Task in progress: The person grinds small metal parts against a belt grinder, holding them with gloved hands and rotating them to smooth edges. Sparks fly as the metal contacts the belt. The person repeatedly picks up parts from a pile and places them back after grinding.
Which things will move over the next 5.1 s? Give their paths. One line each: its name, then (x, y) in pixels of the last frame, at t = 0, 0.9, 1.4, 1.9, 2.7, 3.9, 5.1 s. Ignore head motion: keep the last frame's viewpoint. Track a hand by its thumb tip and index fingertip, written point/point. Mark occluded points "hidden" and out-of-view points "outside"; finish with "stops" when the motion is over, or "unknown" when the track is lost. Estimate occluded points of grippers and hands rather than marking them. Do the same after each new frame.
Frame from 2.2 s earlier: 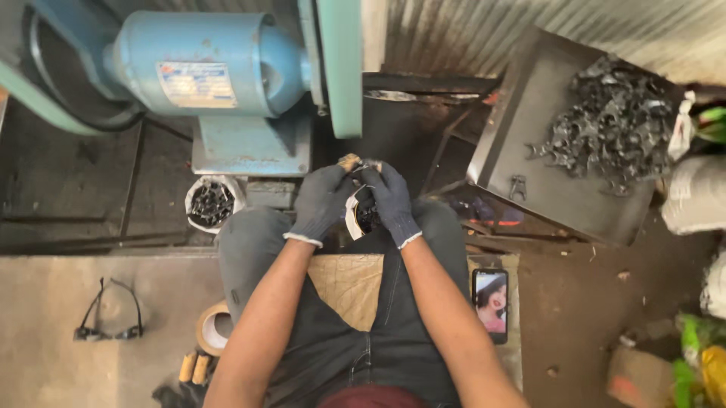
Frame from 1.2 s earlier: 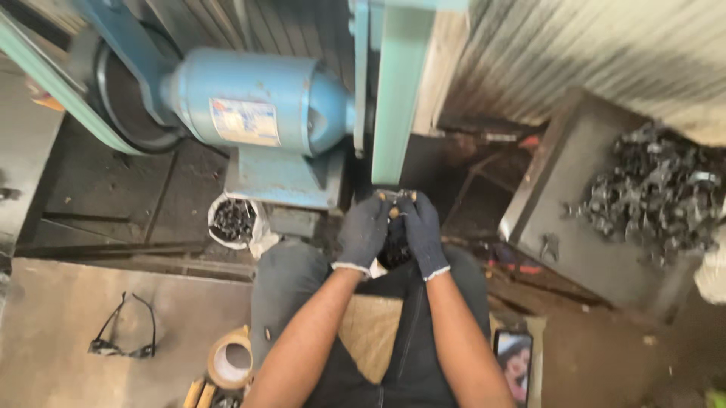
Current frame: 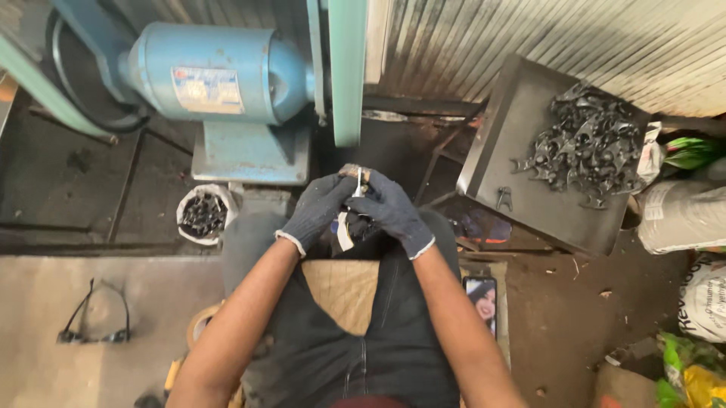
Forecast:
small dark metal fork: (358, 181) (353, 176) (357, 181) (351, 167) (370, 166) hidden hidden
small dark metal fork: (504, 197) (504, 197) (504, 197) (504, 197) (504, 197) hidden (341, 158)
left hand: (348, 185)/(357, 191) (346, 179)/(342, 181) (351, 177)/(355, 184) (344, 175)/(353, 173) (356, 180)/(363, 176) (385, 189)/(384, 171) (334, 171)/(335, 185)
right hand: (353, 202)/(348, 177) (350, 184)/(346, 169) (353, 197)/(349, 172) (345, 171)/(342, 166) (374, 166)/(376, 153) (353, 182)/(354, 162) (348, 173)/(344, 172)

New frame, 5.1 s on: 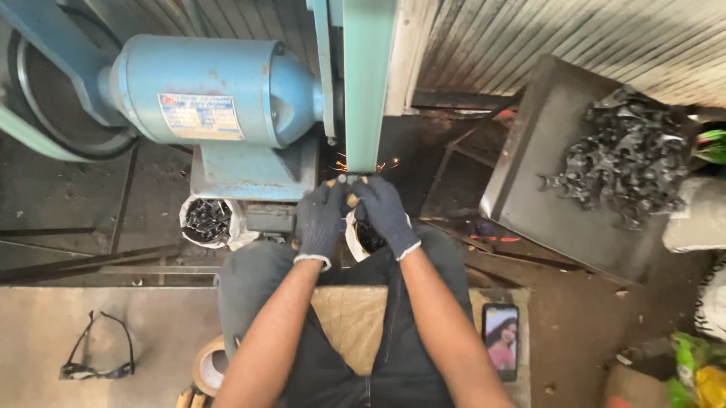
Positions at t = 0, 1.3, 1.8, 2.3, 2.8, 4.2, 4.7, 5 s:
small dark metal fork: (353, 180) (393, 199) (364, 179) (364, 181) (369, 197) (374, 180) (371, 212) (377, 232)
left hand: (344, 188)/(345, 202) (385, 200)/(373, 202) (359, 186)/(363, 186) (365, 187)/(364, 195) (364, 203)/(357, 196) (373, 185)/(370, 191) (358, 202)/(358, 200) (368, 218)/(376, 222)
right hand: (359, 188)/(354, 186) (398, 199)/(399, 185) (375, 186)/(371, 186) (376, 191)/(372, 195) (371, 196)/(368, 195) (388, 176)/(384, 179) (368, 218)/(377, 196) (372, 238)/(366, 204)

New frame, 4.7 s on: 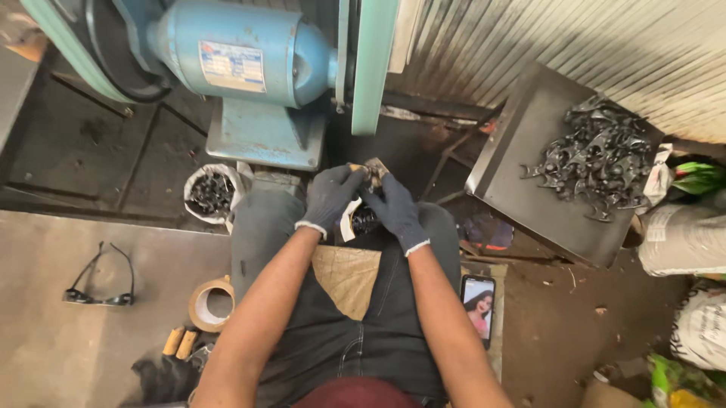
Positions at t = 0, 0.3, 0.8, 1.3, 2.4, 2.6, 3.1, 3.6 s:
small dark metal fork: (370, 176) (373, 185) (362, 161) (366, 171) (365, 157) (375, 163) (380, 168) (380, 157)
left hand: (359, 172)/(359, 173) (367, 184)/(373, 190) (359, 169)/(358, 169) (361, 170)/(360, 171) (365, 161)/(365, 162) (364, 165)/(367, 158) (370, 170)/(369, 179) (365, 171)/(372, 168)
right hand: (366, 191)/(376, 172) (369, 201)/(366, 173) (359, 166)/(354, 161) (362, 180)/(363, 159) (365, 160)/(359, 160) (368, 175)/(365, 157) (384, 168)/(391, 153) (399, 154)/(401, 144)

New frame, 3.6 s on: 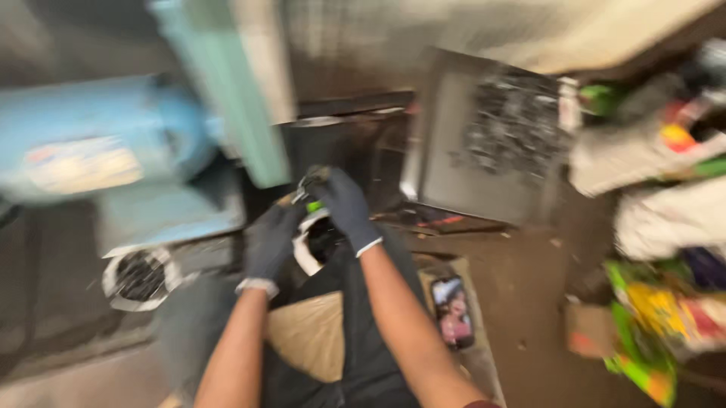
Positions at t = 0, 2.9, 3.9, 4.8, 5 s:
small dark metal fork: (462, 160) (296, 211) (297, 198) (297, 204) (284, 191)
left hand: (291, 211)/(299, 203) (294, 208)/(289, 207) (291, 205)/(286, 196) (293, 205)/(286, 205) (283, 199)/(285, 204)
right hand: (321, 181)/(319, 170) (303, 210)/(296, 209) (309, 203)/(304, 198) (306, 208)/(305, 205) (295, 196)/(293, 196)

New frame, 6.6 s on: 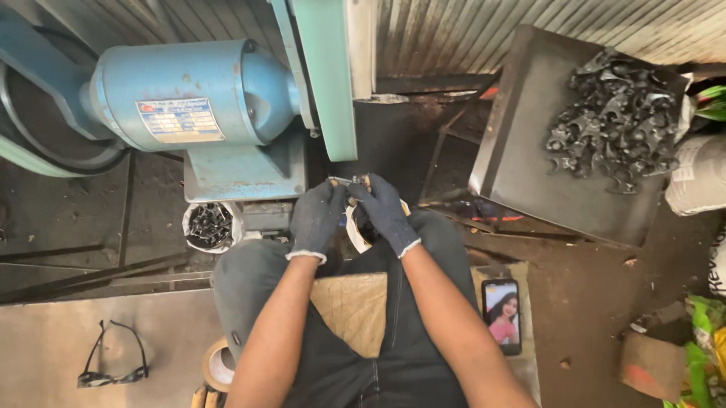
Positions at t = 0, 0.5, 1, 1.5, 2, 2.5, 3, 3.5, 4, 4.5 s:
small dark metal fork: (348, 181) (366, 173) (372, 166) (356, 209) (350, 176) (361, 186) (350, 166) (353, 176) (363, 184) (368, 157)
left hand: (338, 184)/(335, 190) (354, 180)/(352, 184) (369, 171)/(369, 177) (350, 205)/(353, 204) (342, 180)/(347, 182) (352, 193)/(351, 194) (347, 178)/(343, 175) (345, 182)/(353, 185) (357, 191)/(357, 191) (363, 181)/(372, 173)
right hand: (354, 187)/(353, 186) (372, 176)/(368, 179) (383, 162)/(379, 163) (352, 221)/(350, 198) (344, 189)/(338, 177) (357, 204)/(351, 179) (347, 182)/(342, 162) (348, 188)/(342, 176) (369, 186)/(365, 171) (372, 143)/(370, 139)

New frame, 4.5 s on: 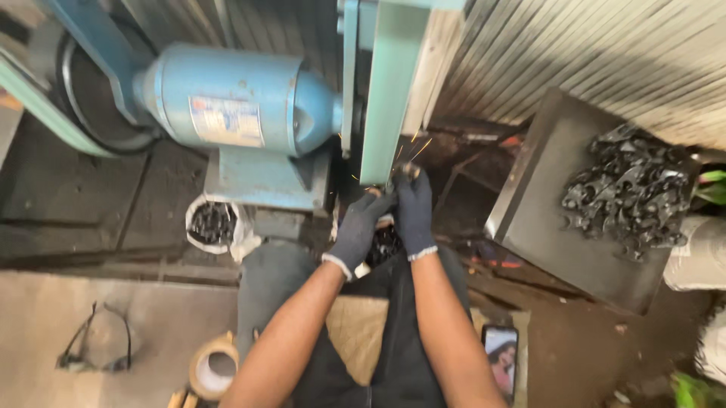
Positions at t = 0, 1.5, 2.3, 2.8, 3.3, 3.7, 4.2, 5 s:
small dark metal fork: hidden hidden (390, 245) (379, 214) (379, 199) (393, 213) (411, 197) (369, 195)
left hand: (384, 207)/(393, 201) (413, 301)/(418, 278) (389, 243)/(388, 233) (372, 219)/(365, 221) (374, 200)/(368, 205) (385, 217)/(371, 226) (400, 202)/(394, 201) (365, 198)/(367, 199)
right hand: (399, 172)/(397, 168) (542, 211)/(551, 201) (399, 257)/(395, 240) (387, 216)/(380, 213) (387, 202)/(384, 202) (396, 219)/(393, 212) (412, 204)/(408, 197) (375, 201)/(373, 201)

